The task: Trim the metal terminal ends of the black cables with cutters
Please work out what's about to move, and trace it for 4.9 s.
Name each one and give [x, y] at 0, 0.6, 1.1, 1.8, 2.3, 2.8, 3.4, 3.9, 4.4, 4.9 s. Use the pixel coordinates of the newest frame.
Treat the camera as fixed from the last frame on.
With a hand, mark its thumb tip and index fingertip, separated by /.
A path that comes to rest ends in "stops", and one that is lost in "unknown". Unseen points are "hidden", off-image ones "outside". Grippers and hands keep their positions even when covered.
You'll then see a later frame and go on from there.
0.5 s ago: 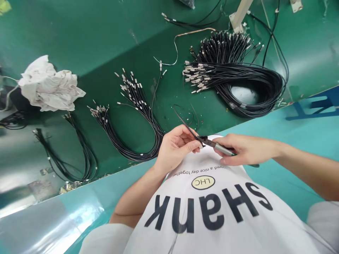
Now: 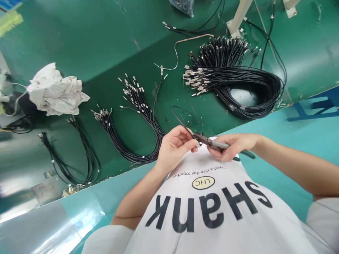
green-handled metal cutters: [217, 145] [216, 144] [219, 146] [218, 144] [216, 141] [218, 139] [219, 142] [220, 143] [223, 147] [224, 158]
black cable with metal connectors: [185, 127] [186, 129] [195, 129] [187, 126] [198, 126] [191, 126] [185, 127] [186, 129] [190, 129] [174, 137]
left hand: [199, 142]/[192, 140] [202, 145]/[192, 139] [203, 149]/[195, 147] [199, 141]/[192, 134] [197, 142]/[199, 131] [194, 140]/[198, 131] [195, 136]/[193, 135] [189, 139]/[190, 136] [191, 149]/[197, 149] [193, 160]/[200, 163]
right hand: [223, 163]/[222, 156] [221, 152]/[224, 150] [235, 163]/[230, 158] [225, 153]/[226, 151] [235, 142]/[230, 145] [231, 142]/[230, 143] [226, 155]/[226, 150] [228, 152]/[231, 150] [239, 154]/[234, 151] [241, 164]/[239, 164]

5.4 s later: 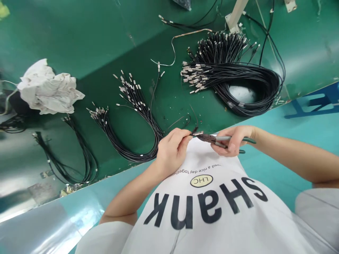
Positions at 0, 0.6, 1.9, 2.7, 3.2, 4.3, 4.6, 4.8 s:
green-handled metal cutters: [219, 141] [213, 128] [208, 129] [212, 134] [208, 133] stops
left hand: [188, 138]/[192, 136] [187, 131]/[189, 135] [187, 129]/[190, 134] [184, 131]/[188, 125] [183, 131]/[186, 126] [178, 131]/[185, 126] stops
right hand: [232, 154]/[226, 151] [222, 135]/[217, 124] [219, 133]/[217, 129] [220, 144]/[221, 141] [221, 140]/[217, 138] [222, 127]/[220, 128] [223, 131]/[219, 127] [220, 130]/[219, 129]

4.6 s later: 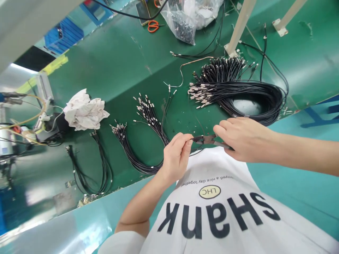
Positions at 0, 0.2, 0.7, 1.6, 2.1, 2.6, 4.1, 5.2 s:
green-handled metal cutters: [215, 141] [214, 142] [218, 144] [223, 148] [222, 153] [221, 145] [221, 154] [217, 149]
black cable with metal connectors: [192, 144] [192, 144] [194, 147] [198, 151] [194, 152] [196, 151] [191, 136] [196, 134]
left hand: [190, 143]/[196, 140] [189, 142]/[194, 140] [191, 146]/[196, 144] [194, 150]/[203, 148] [193, 148]/[200, 149] [197, 148]/[201, 149] [197, 149]/[198, 143] [194, 147]/[195, 146]
right hand: [227, 142]/[224, 139] [225, 142]/[224, 141] [230, 139]/[228, 139] [237, 149]/[236, 148] [232, 164]/[235, 160] [231, 144]/[230, 144] [226, 164]/[230, 161] [220, 157]/[218, 153]

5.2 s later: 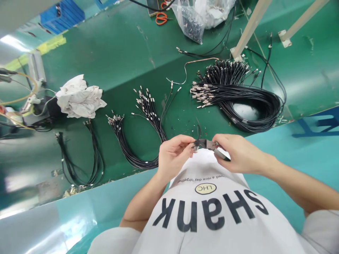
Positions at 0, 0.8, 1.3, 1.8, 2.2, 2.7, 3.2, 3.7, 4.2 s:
black cable with metal connectors: [198, 132] [199, 134] [200, 139] [201, 148] [199, 135] [199, 134] [201, 132] [205, 135] [203, 134]
left hand: [195, 144]/[196, 144] [192, 149]/[201, 145] [196, 152]/[201, 152] [202, 162]/[199, 165] [204, 156]/[200, 148] [199, 148]/[199, 147] [197, 149]/[199, 143] [199, 150]/[200, 145] [199, 148]/[199, 146]
right hand: [218, 156]/[216, 152] [225, 155]/[224, 155] [225, 151]/[225, 151] [218, 153]/[216, 154] [223, 151]/[222, 150] [223, 151]/[223, 151] [223, 155]/[223, 154] [232, 166]/[228, 162] [221, 155]/[222, 152]

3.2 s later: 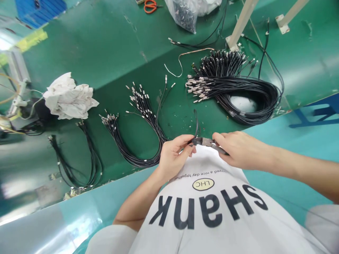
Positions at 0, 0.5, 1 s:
right hand: [221, 149]/[221, 149] [230, 161]/[226, 157] [219, 150]/[220, 146]

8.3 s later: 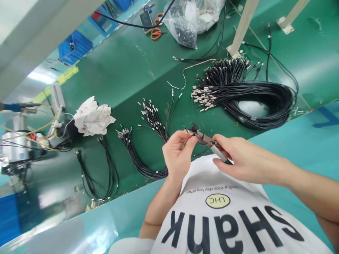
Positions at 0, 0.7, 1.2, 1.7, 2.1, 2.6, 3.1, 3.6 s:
green-handled metal cutters: [214, 147] [225, 137] [248, 119] [230, 138] [224, 140] [225, 137] [233, 148] [238, 155]
black cable with metal connectors: [190, 132] [209, 165] [209, 174] [206, 170] [206, 171] [207, 172] [212, 177] [215, 181]
left hand: [196, 137]/[193, 137] [206, 144]/[206, 145] [200, 152]/[198, 158] [201, 142]/[203, 149] [206, 145]/[207, 150] [209, 147]/[210, 152] [211, 156]/[210, 167] [212, 163]/[212, 174]
right hand: [219, 160]/[226, 158] [238, 133]/[237, 136] [258, 121]/[260, 118] [241, 140]/[238, 134] [233, 134]/[236, 135] [241, 131]/[242, 134] [258, 136]/[255, 143] [264, 141]/[262, 152]

